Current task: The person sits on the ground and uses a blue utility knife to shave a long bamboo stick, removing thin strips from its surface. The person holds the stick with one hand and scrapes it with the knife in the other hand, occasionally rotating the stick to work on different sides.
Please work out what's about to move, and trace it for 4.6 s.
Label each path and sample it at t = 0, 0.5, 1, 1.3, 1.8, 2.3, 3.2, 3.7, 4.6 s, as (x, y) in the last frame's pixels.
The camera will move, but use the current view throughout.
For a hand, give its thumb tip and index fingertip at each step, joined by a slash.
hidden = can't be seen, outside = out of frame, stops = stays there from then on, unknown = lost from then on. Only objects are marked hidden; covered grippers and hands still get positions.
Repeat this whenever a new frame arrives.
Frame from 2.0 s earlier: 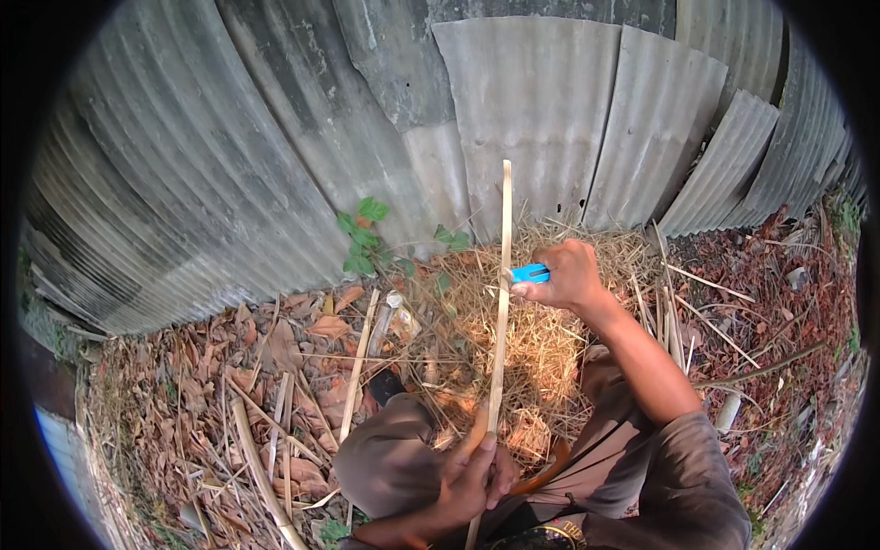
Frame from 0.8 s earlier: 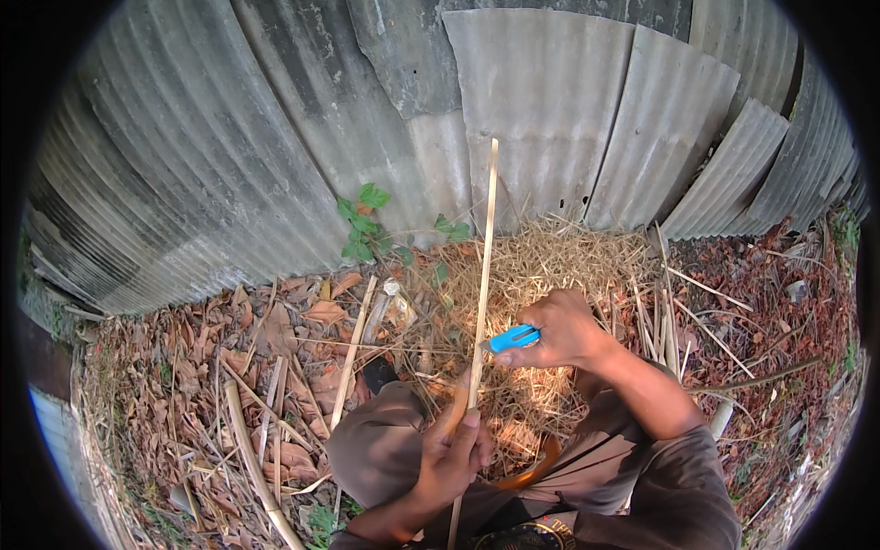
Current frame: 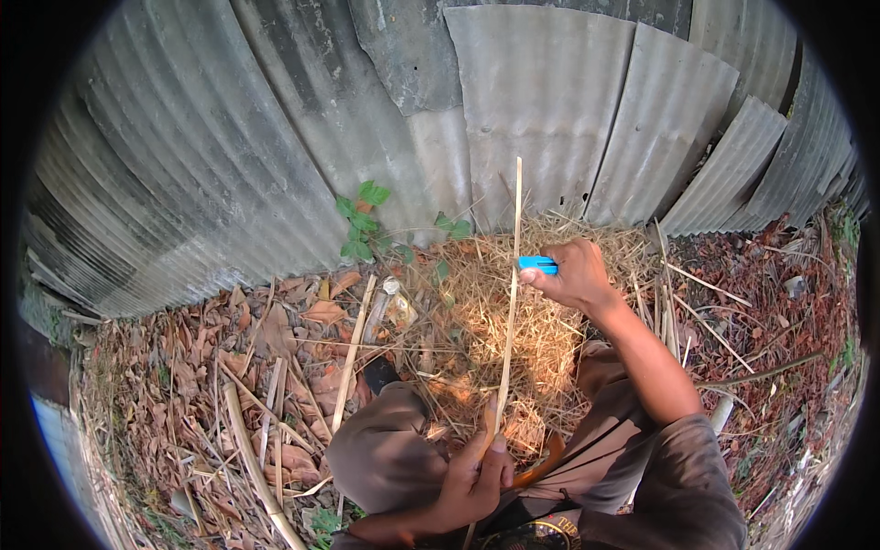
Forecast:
long bamboo stick: (507, 357) (561, 374) (487, 341) (488, 347) (490, 348) (534, 362) (494, 352) (495, 348) (577, 379)
blue utility knife: (543, 265) (627, 199) (523, 337) (523, 311) (527, 305) (584, 209) (528, 335) (525, 340) (630, 192)
left hand: (505, 443)/(498, 399) (533, 453)/(536, 411) (474, 421)/(480, 381) (477, 417)/(488, 390) (476, 430)/(492, 398) (512, 433)/(524, 403) (494, 402)/(484, 360) (496, 432)/(476, 384) (536, 467)/(536, 421)
right hand: (517, 273)/(553, 273) (614, 182)/(625, 224) (500, 367)/(539, 337) (499, 338)/(541, 308) (502, 331)/(540, 313) (562, 211)/(588, 224) (507, 363)/(548, 339) (502, 364)/(540, 333) (615, 179)/(628, 224)

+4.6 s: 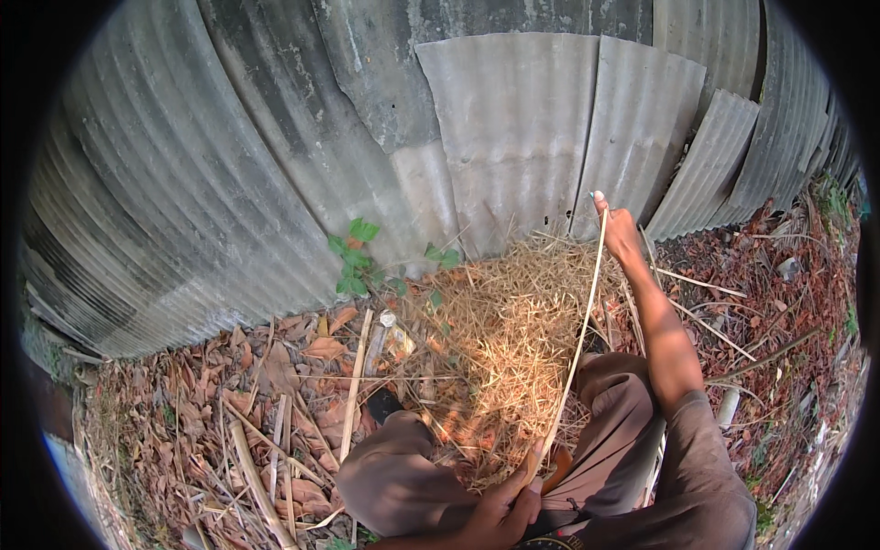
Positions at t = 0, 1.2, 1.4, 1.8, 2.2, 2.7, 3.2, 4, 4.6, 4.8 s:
long bamboo stick: (567, 393) (489, 376) (510, 381) (486, 363) (475, 361) (475, 363) (491, 371) (553, 377) (475, 367) (480, 365)
blue utility knife: (605, 208) (519, 299) (540, 254) (560, 257) (511, 344) (509, 346) (522, 278) (516, 326) (511, 362) (514, 357)
left hand: (535, 481)/(531, 437) (491, 450)/(484, 413) (509, 459)/(505, 422) (483, 441)/(482, 403) (471, 436)/(472, 398) (474, 442)/(478, 407) (486, 448)/(482, 408) (518, 455)/(533, 428) (466, 426)/(469, 396) (473, 428)/(481, 398)
right hand: (590, 197)/(607, 238) (493, 312)/(531, 309) (516, 257)/(550, 272) (542, 257)/(574, 280) (489, 374)/(531, 342) (490, 379)/(528, 345) (491, 326)/(527, 308) (573, 197)/(591, 232) (492, 392)/(533, 363) (496, 389)/(533, 352)

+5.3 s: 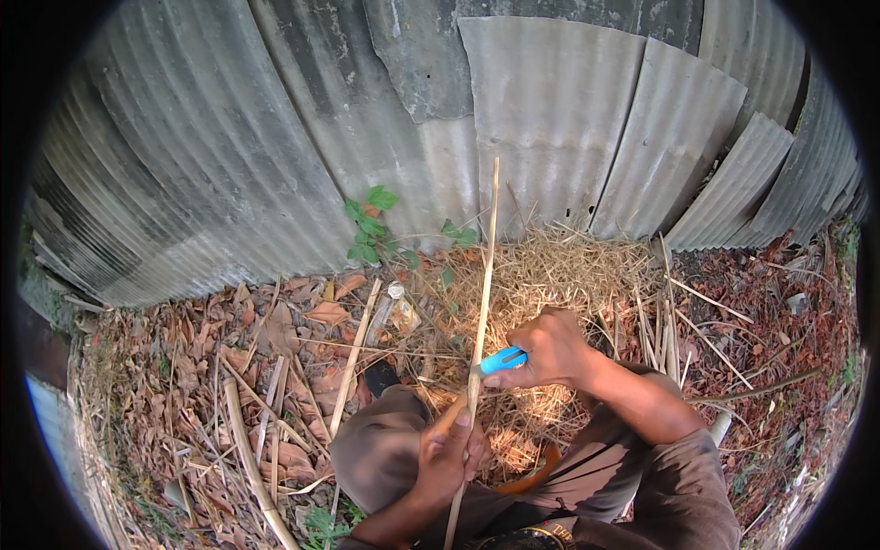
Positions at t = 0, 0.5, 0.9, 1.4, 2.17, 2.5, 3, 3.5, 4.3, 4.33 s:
long bamboo stick: (477, 355) (502, 360) (484, 353) (542, 375) (486, 355) (482, 355) (499, 354) (508, 358) (480, 358) (477, 357)
blue utility knife: (510, 359) (549, 280) (521, 321) (610, 215) (520, 354) (524, 315) (550, 269) (612, 219) (519, 335) (513, 351)
left hand: (466, 415)/(479, 388) (485, 420)/(501, 396) (470, 418)/(486, 392) (513, 442)/(526, 417) (469, 418)/(470, 382) (470, 425)/(468, 386) (481, 436)/(496, 423) (489, 436)/(489, 400) (473, 433)/(483, 414) (472, 433)/(483, 415)
right hand: (491, 385)/(530, 354) (522, 297)/(563, 292) (500, 347)/(544, 319) (589, 210)/(615, 229) (499, 382)/(543, 353) (502, 335)/(551, 322) (525, 283)/(565, 279) (593, 209)/(617, 248) (494, 355)/(537, 340) (494, 362)/(536, 345)

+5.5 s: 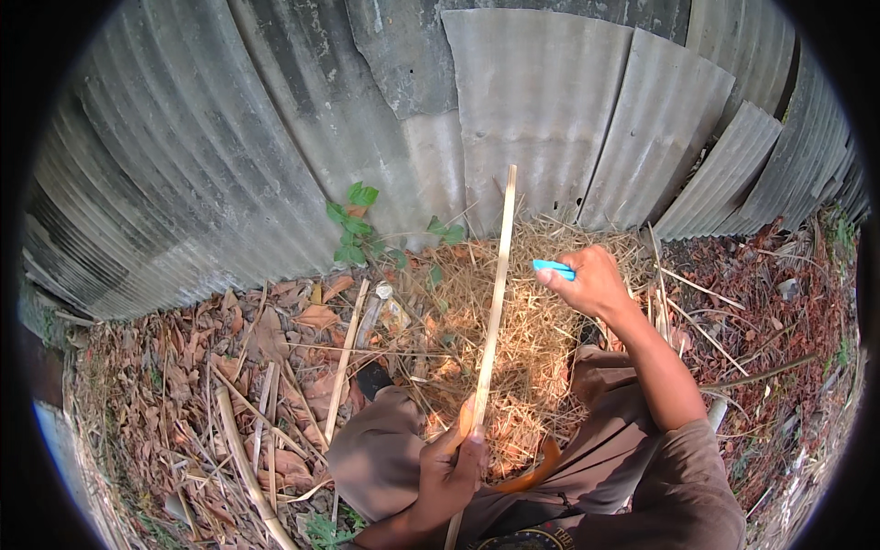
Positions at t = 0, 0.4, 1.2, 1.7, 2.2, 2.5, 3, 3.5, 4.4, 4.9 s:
long bamboo stick: (488, 360) (470, 356) (475, 359) (469, 363) (478, 370) (532, 377) (475, 360) (473, 365) (526, 375) (479, 359)
blue utility knife: (560, 269) (506, 355) (513, 332) (506, 337) (517, 301) (596, 215) (510, 348) (506, 334) (581, 212) (518, 359)
left hand: (476, 433)/(490, 430) (461, 430)/(463, 394) (473, 440)/(474, 415) (469, 440)/(475, 450) (475, 448)/(477, 458) (499, 454)/(499, 456) (477, 438)/(468, 402) (473, 439)/(465, 404) (506, 460)/(513, 471) (473, 437)/(463, 399)
right hand: (538, 276)/(572, 287) (488, 385)/(534, 351) (495, 346)/(536, 327) (488, 360)/(530, 336) (496, 315)/(538, 313) (570, 201)/(592, 240) (492, 367)/(537, 347) (488, 357)/(528, 331) (563, 212)/(589, 232) (498, 381)/(539, 353)

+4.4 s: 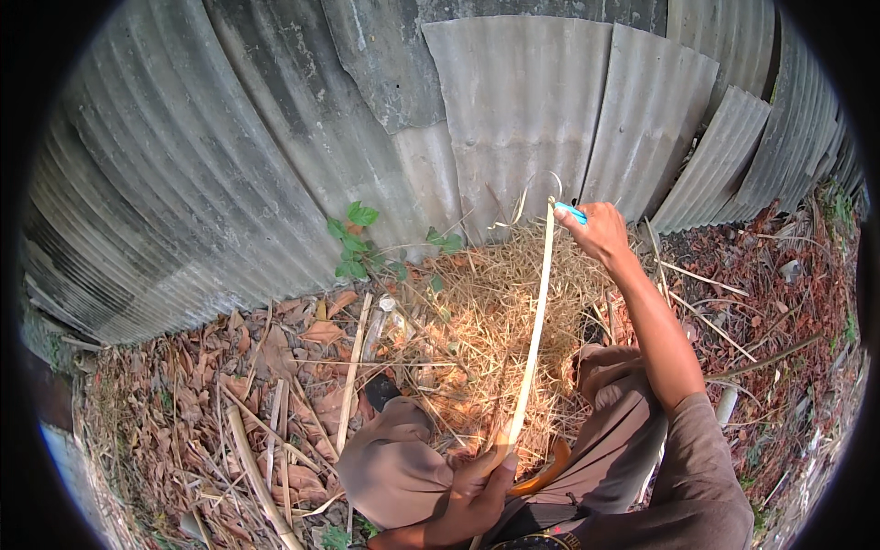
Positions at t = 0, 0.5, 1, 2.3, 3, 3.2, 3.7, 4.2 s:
long bamboo stick: (528, 378) (480, 365) (490, 369) (477, 362) (478, 369) (495, 371) (524, 385) (510, 390)
blue utility knife: (575, 213) (519, 362) (531, 275) (517, 369) (512, 329) (529, 290) (566, 222) (620, 216)
left hand: (512, 462)/(519, 473) (478, 441)/(467, 405) (480, 444)/(488, 423) (480, 446)/(472, 409) (482, 452)/(481, 426) (489, 462)/(486, 437) (517, 474)/(516, 459) (507, 478)/(496, 437)
right hand: (556, 214)/(584, 233) (500, 385)/(540, 356) (499, 308)/(540, 306) (499, 385)/(543, 355) (493, 343)/(531, 321) (502, 320)/(541, 302) (542, 229)/(573, 239) (600, 204)/(617, 242)

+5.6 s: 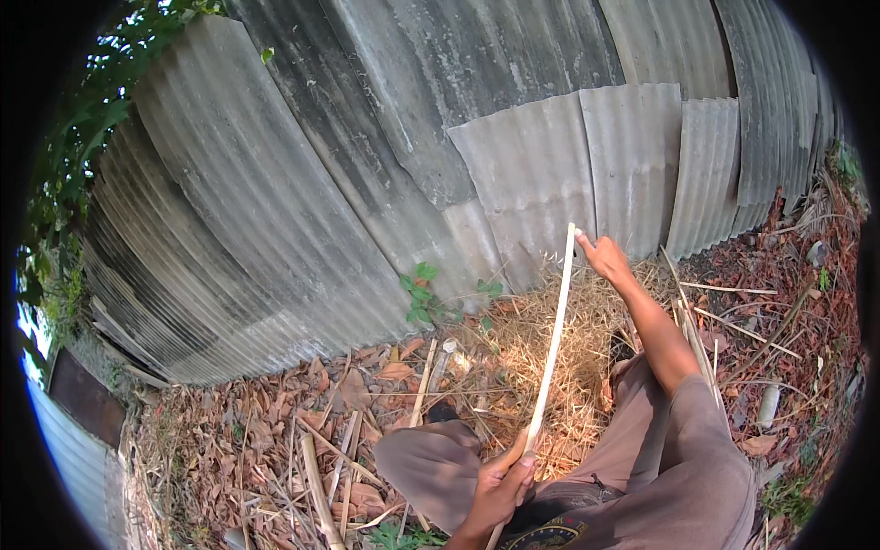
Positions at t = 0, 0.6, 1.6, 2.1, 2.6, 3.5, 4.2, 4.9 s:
long bamboo stick: (545, 385) (498, 371) (527, 379) (498, 367) (399, 287) (494, 346) stops
blue utility knife: hidden (524, 347) (558, 261) (559, 287) (546, 294) (545, 269) (529, 327) (518, 336)
left hand: (526, 458)/(531, 435) (499, 408)/(494, 389) (522, 432)/(522, 413) (497, 387)/(493, 369) (442, 297)/(442, 293) (555, 396)/(545, 370) (498, 347)/(507, 348) (499, 361)/(501, 369)
right hand: (568, 236)/(593, 263) (511, 359)/(538, 345) (540, 259)/(568, 280) (544, 282)/(566, 301) (529, 300)/(550, 311) (531, 258)/(527, 278) (510, 339)/(543, 334) (502, 355)/(534, 337)

